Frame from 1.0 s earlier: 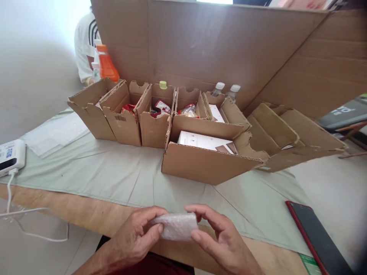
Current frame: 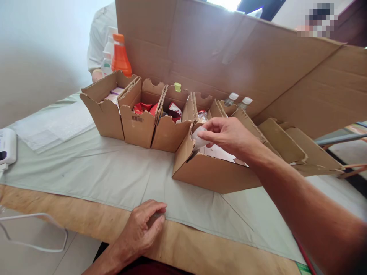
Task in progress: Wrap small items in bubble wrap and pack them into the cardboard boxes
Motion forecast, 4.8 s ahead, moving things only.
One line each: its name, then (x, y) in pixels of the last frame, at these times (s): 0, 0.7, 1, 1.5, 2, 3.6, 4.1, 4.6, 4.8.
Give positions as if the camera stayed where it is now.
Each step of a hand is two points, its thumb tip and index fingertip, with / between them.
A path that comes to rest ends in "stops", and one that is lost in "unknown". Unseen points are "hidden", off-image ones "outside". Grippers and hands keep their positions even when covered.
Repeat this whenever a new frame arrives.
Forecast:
small bubble wrap roll: (201, 137) (196, 146) (196, 146) (201, 159) (192, 151) hidden (278, 215) hidden hidden
cardboard bin with white carton: (221, 163) (221, 163) (221, 163) (234, 176) (235, 169) (272, 204) (279, 199) (266, 173) (259, 158)
left hand: (161, 215)/(169, 210) (161, 215)/(169, 211) (166, 195)/(168, 178) (197, 198)/(188, 167) (189, 202)/(178, 166) outside/(267, 265) outside/(288, 266) (299, 266)/(287, 222) (287, 218)/(279, 194)
right hand: (198, 136)/(201, 139) (199, 137)/(201, 145) (306, 174)/(294, 169) (248, 201)/(247, 198) (252, 202)/(250, 196) unknown

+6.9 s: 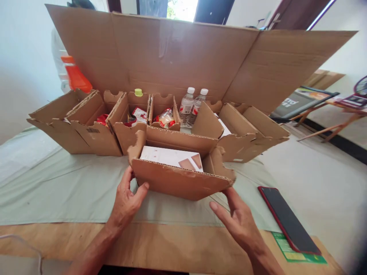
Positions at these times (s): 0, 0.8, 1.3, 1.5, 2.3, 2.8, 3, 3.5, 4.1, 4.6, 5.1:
cardboard bin with white carton: (178, 168) (186, 168) (195, 171) (195, 171) (208, 169) (226, 164) (184, 157) stops
white carton with brown squares: (172, 160) (170, 162) (188, 162) (188, 162) (207, 162) (221, 155) (218, 154) hidden hidden hidden hidden
short bubble wrap sheet: hidden (5, 156) (5, 156) (5, 156) (5, 156) (5, 156) (5, 156) (5, 156) (19, 145) (16, 167) (52, 199)
left hand: (145, 180)/(141, 166) (145, 184)/(143, 170) (146, 185)/(148, 173) (147, 184)/(149, 174) (163, 195)/(161, 173) (166, 196)/(168, 173) (135, 187)/(140, 175) (26, 166)/(22, 154) (22, 146)/(18, 144) (7, 176)/(10, 164) (47, 221)/(63, 215)
right hand: (212, 199)/(211, 182) (183, 171)/(172, 159) (203, 172)/(191, 158) (205, 171)/(192, 158) (219, 191)/(220, 180) (239, 193)/(240, 188) unknown

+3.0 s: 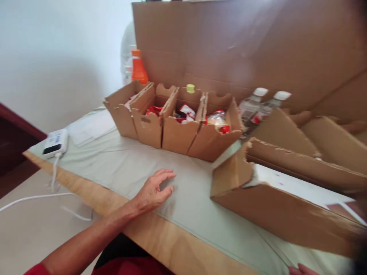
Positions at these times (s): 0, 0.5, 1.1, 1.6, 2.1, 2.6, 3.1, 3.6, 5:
short bubble wrap sheet: (86, 128) (86, 128) (91, 123) (90, 140) (107, 174) (105, 171) (93, 184) (104, 170) (89, 179)
long bubble wrap strip: hidden hidden hidden (84, 121) (84, 121) (84, 121) (84, 121) (93, 119) hidden
left hand: (170, 187)/(177, 177) (94, 141)/(93, 131) (92, 124)/(90, 122) (84, 146)/(86, 137) (103, 191)/(111, 189) (95, 180)/(113, 179) (97, 185)/(111, 181) (106, 189)/(117, 179) (93, 172)/(102, 170)

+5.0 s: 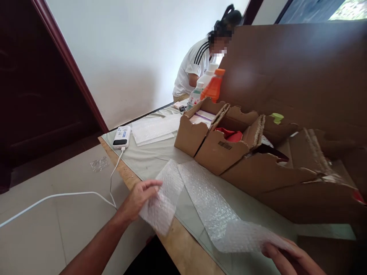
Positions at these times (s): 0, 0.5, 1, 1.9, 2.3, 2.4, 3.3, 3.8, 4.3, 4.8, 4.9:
short bubble wrap sheet: (163, 197) (165, 115) (155, 131) (167, 143) stops
long bubble wrap strip: hidden (214, 220) (220, 234) (234, 266) (233, 255) (232, 252) (238, 248) (235, 250) (233, 243) (231, 243) (229, 239)
left hand: (162, 187)/(163, 183) (160, 103)/(161, 102) (155, 124)/(152, 120) (211, 229)/(217, 218) (201, 269)/(206, 238) (203, 266)/(210, 241) (211, 271)/(220, 262) outside/(226, 274) (219, 262)/(227, 250) (218, 238)/(220, 225) (216, 240)/(218, 227)

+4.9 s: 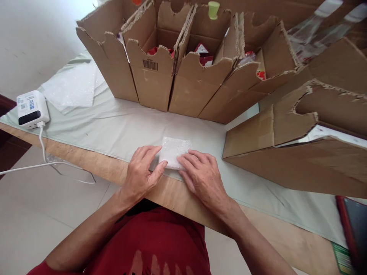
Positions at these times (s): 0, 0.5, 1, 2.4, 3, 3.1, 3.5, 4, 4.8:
cardboard bin with white carton: (301, 144) (301, 144) (301, 144) (301, 144) (301, 144) (301, 144) (301, 144) outside (263, 172)
white carton with brown squares: (334, 135) (334, 135) (334, 135) (334, 135) (334, 135) (334, 135) (334, 135) (365, 157) (266, 167)
long bubble wrap strip: (174, 154) (177, 167) (186, 194) (330, 114) (317, 121) (315, 122) (306, 127) (281, 129) (197, 131)
left hand: (162, 160)/(164, 150) (180, 181)/(180, 166) (178, 198)/(189, 186) (192, 171)/(195, 166) (190, 174)/(198, 171) (190, 174)/(198, 170) (217, 181)/(226, 167) (275, 182)/(267, 137) (195, 169)/(190, 147)
right hand: (183, 168)/(177, 161) (186, 182)/(182, 172) (193, 202)/(190, 184) (342, 108)/(334, 101) (295, 123)/(285, 125) (292, 122)/(283, 123) unknown

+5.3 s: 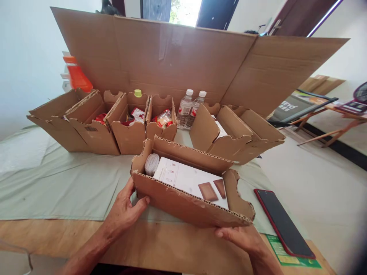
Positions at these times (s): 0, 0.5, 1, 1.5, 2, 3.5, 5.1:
cardboard bin with white carton: (189, 187) (223, 170) (205, 155) (190, 140) (183, 127) stops
white carton with brown squares: (191, 183) (227, 163) (208, 156) (194, 134) (190, 121) stops
long bubble wrap strip: (152, 164) (199, 138) (196, 133) (188, 121) hidden hidden hidden
left hand: (149, 194)/(148, 174) (187, 192)/(173, 165) (184, 186)/(179, 165) (177, 182)/(168, 160) (172, 179)/(165, 160) (137, 203)/(130, 175) (128, 194)/(136, 178)

